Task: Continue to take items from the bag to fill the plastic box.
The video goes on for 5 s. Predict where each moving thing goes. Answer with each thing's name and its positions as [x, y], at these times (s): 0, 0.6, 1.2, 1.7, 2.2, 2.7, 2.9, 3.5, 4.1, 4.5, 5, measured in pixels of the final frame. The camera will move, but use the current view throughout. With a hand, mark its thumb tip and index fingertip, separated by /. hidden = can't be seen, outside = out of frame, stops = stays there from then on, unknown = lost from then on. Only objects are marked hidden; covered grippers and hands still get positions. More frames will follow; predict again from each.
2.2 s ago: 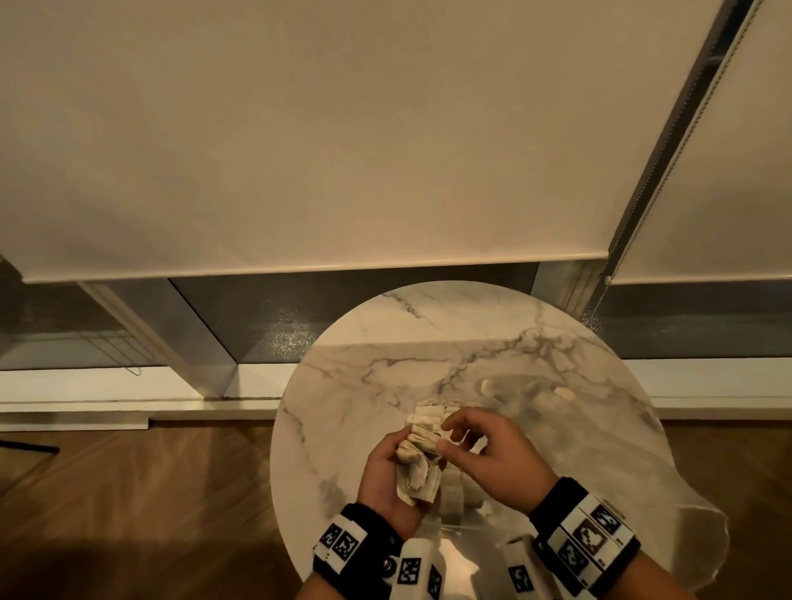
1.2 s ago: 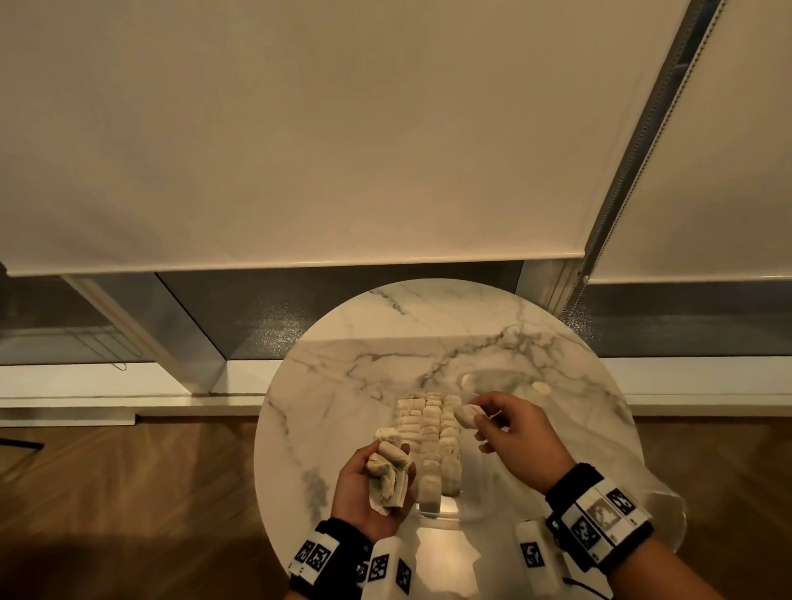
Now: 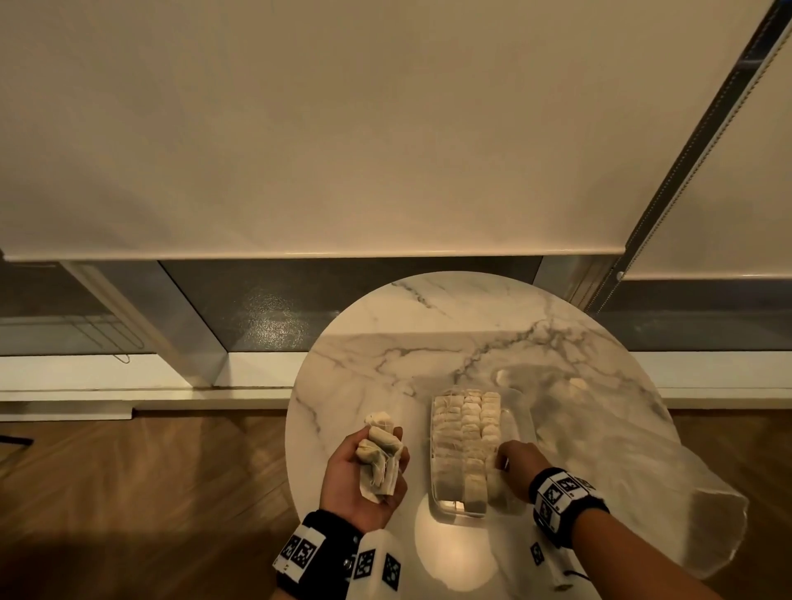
handful of white tea bags: [380, 458] [368, 450] [415, 459] [512, 458] [528, 438] [511, 448] [503, 458] [485, 466] [441, 472] [419, 471] [417, 468]
white tea bag: hidden hidden hidden hidden [558, 450] [562, 449] [556, 438] [565, 435] [513, 468] [505, 485] [502, 498]
left hand: [378, 430]/[395, 430] [365, 421]/[381, 424] [415, 432]/[431, 437] [505, 427]/[514, 430] [526, 405]/[535, 406] [515, 417]/[518, 413] [510, 429]/[490, 428] [487, 443]/[471, 444] [439, 445]/[448, 443] [420, 441]/[418, 442] [416, 444]/[408, 442]
right hand: [507, 464]/[499, 465] [510, 451]/[511, 444] [526, 447]/[516, 434] [552, 438]/[556, 438] [587, 443]/[592, 450] [564, 431]/[580, 434] [569, 443]/[565, 417] [556, 424]/[550, 419] [516, 455]/[520, 456] [511, 472]/[502, 474] [508, 487]/[501, 485]

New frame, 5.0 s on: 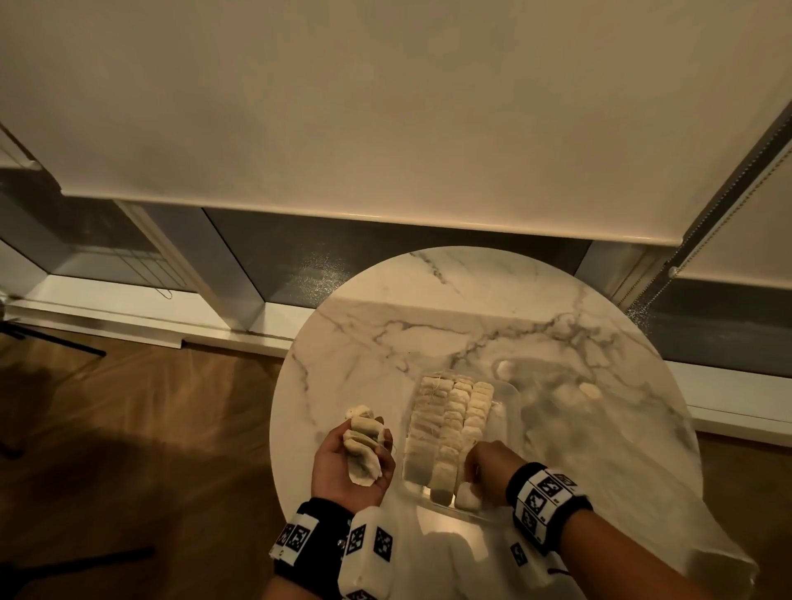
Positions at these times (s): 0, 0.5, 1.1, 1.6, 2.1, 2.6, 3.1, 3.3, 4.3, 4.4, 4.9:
handful of white tea bags: [364, 445] [363, 450] [368, 459] [389, 465] [429, 472] [439, 469] [430, 466] [422, 460] [432, 438] [427, 436] [405, 434]
white tea bag: hidden hidden hidden hidden [445, 433] [472, 411] [478, 453] [474, 452] [454, 445] [452, 440] [507, 406]
left hand: [364, 422]/[364, 417] [358, 423]/[362, 419] [369, 440]/[369, 429] [396, 440]/[400, 436] [432, 432]/[446, 439] [447, 437]/[465, 436] [439, 435]/[451, 429] [431, 429]/[444, 425] [440, 397]/[464, 389] [435, 395]/[457, 388] [409, 398]/[427, 389]
right hand: [477, 483]/[471, 479] [476, 469]/[468, 467] [477, 471]/[464, 468] [445, 434]/[439, 431] [436, 425]/[439, 416] [487, 404]/[484, 409] [493, 415]/[489, 408] [488, 440]/[480, 431] [443, 448]/[439, 459] [448, 440]/[444, 451] [508, 403]/[512, 414]

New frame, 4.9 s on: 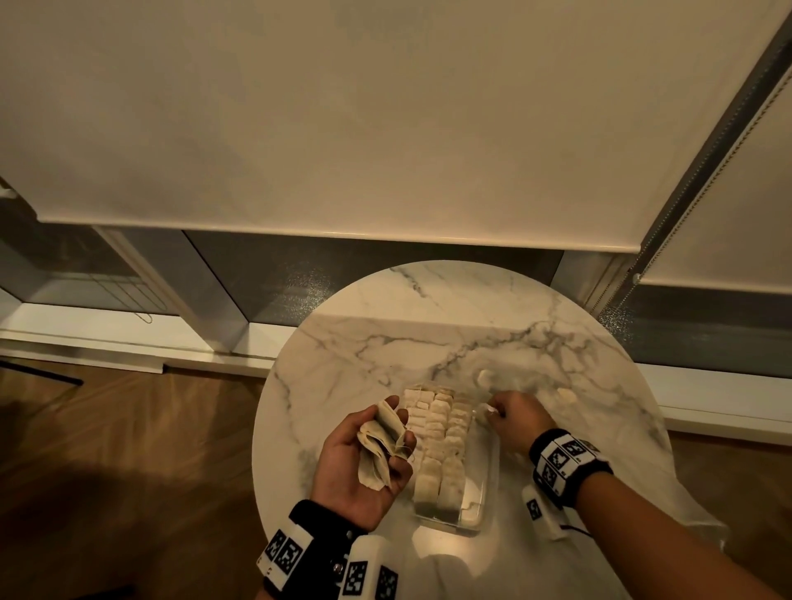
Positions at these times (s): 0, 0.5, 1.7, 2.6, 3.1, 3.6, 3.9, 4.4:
handful of white tea bags: [381, 445] [378, 439] [375, 451] [387, 458] [418, 478] [432, 483] [433, 491] [430, 498]
white tea bag: hidden hidden hidden hidden [429, 446] [464, 430] [478, 419] [460, 438]
left hand: [384, 409]/[402, 400] [379, 404]/[397, 394] [374, 415]/[390, 403] [388, 425]/[405, 417] [422, 443]/[436, 430] [437, 450]/[450, 441] [448, 455]/[447, 458] [448, 451]/[446, 455]
right hand: [487, 411]/[490, 422] [488, 403]/[482, 402] [488, 407]/[492, 396] [482, 419]/[470, 417] [430, 440]/[437, 432] [473, 430]/[476, 432] [489, 419]/[485, 414] [462, 430]/[461, 415]

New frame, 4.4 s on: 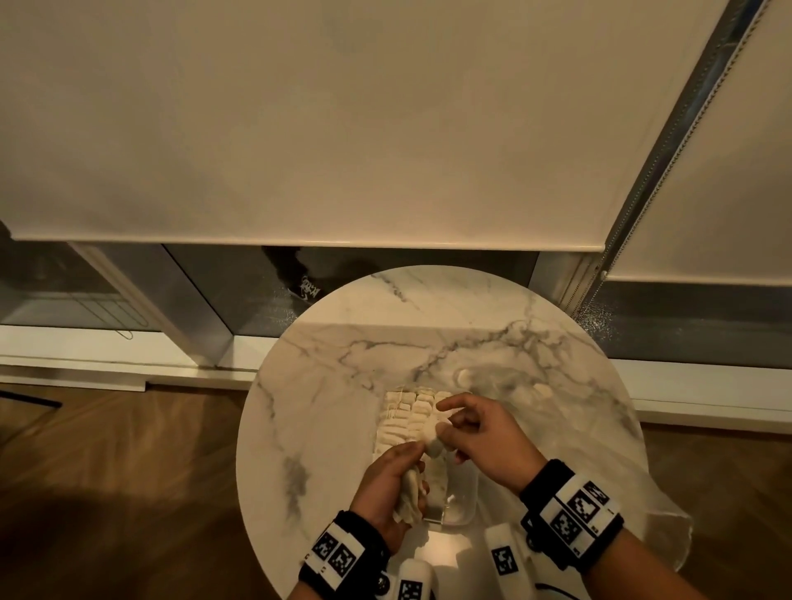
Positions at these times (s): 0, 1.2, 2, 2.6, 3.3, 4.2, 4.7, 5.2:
handful of white tea bags: [410, 494] [374, 504] [376, 508] [381, 514] [379, 497] [412, 478] [395, 482] [361, 489]
white tea bag: [436, 433] [457, 439] [458, 411] [456, 418] [458, 411] hidden hidden hidden
white tea bag: hidden hidden hidden hidden hidden [422, 459] [439, 425] [460, 443]
left hand: [425, 447]/[424, 452] [386, 470]/[383, 482] [388, 471]/[386, 486] [392, 476]/[390, 491] [376, 459]/[391, 465] [410, 445]/[425, 436] [394, 458]/[408, 454] [360, 467]/[373, 469]
right hand: [437, 426]/[436, 412] [465, 432]/[459, 429] [471, 403]/[462, 396] [467, 423]/[457, 412] [452, 436]/[445, 425] [425, 485]/[451, 498] [457, 430]/[461, 429] [469, 429]/[468, 433]

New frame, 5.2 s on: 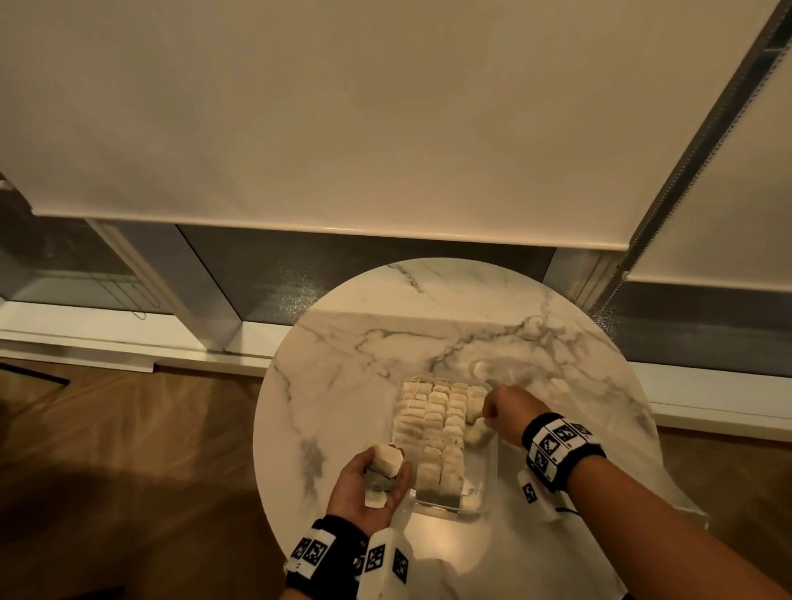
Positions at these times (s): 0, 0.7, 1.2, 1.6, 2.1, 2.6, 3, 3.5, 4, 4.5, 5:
handful of white tea bags: [384, 471] [381, 469] [381, 476] [380, 476] [401, 461] [438, 466] [431, 462] [409, 468] [403, 483] [404, 479] [405, 475]
white tea bag: [479, 432] [471, 413] [472, 413] [475, 408] hidden hidden hidden hidden hidden hidden hidden
white tea bag: hidden hidden hidden hidden hidden [452, 433] [476, 404] [475, 422] stops
left hand: [383, 450]/[396, 452] [379, 448]/[393, 449] [379, 457]/[393, 458] [378, 459]/[392, 459] [397, 444]/[414, 436] [448, 433]/[461, 427] [423, 433]/[442, 429] [412, 450]/[423, 441] [404, 464]/[412, 458] [406, 458]/[411, 454] [408, 452]/[412, 448]
right hand: [488, 419]/[487, 422] [482, 396]/[477, 394] [478, 417]/[476, 422] [465, 425]/[470, 435] [447, 428]/[446, 427] [457, 438]/[464, 442] [484, 412]/[481, 408] [484, 424]/[476, 422] [485, 404]/[474, 406] [482, 399]/[476, 390] [480, 450]/[472, 440]

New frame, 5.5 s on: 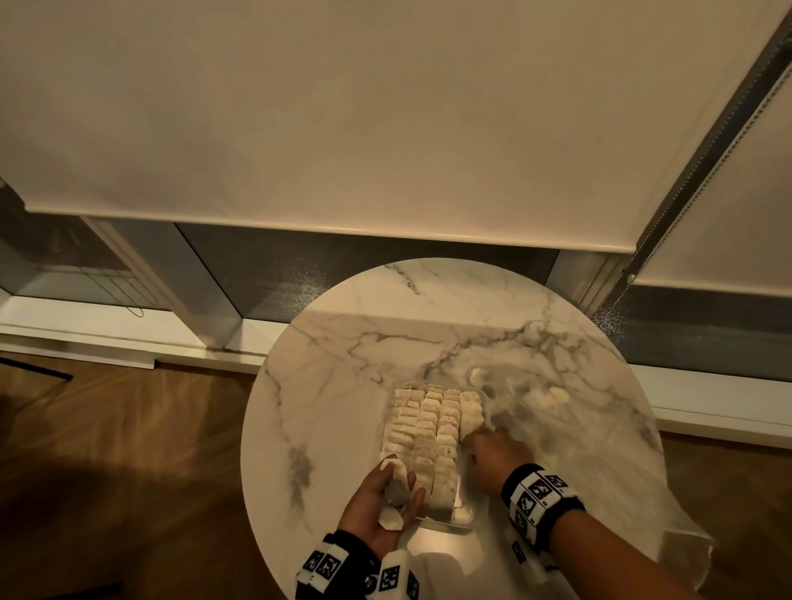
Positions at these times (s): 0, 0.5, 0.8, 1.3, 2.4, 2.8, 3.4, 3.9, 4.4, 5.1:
handful of white tea bags: [395, 490] [416, 495] [405, 516] [393, 504] [391, 488] [393, 488] [397, 491] [421, 462] [469, 434] [465, 454]
white tea bag: hidden [424, 470] [431, 474] [465, 421] [466, 440] [466, 432] [467, 430] hidden hidden hidden
left hand: [399, 467]/[402, 462] [424, 460]/[431, 451] [427, 469]/[431, 460] [405, 467]/[408, 472] [400, 470]/[403, 473] [404, 471]/[404, 474] [394, 482]/[400, 468] [414, 465]/[418, 455] [408, 464]/[405, 455] [409, 500]/[385, 459]
right hand: [471, 460]/[465, 450] [421, 450]/[420, 448] [425, 458]/[426, 458] [464, 406]/[462, 407] [474, 428]/[473, 426] [468, 431]/[470, 418] [467, 456]/[466, 449] [440, 440]/[448, 462] [469, 416]/[466, 419] [473, 444]/[468, 445]

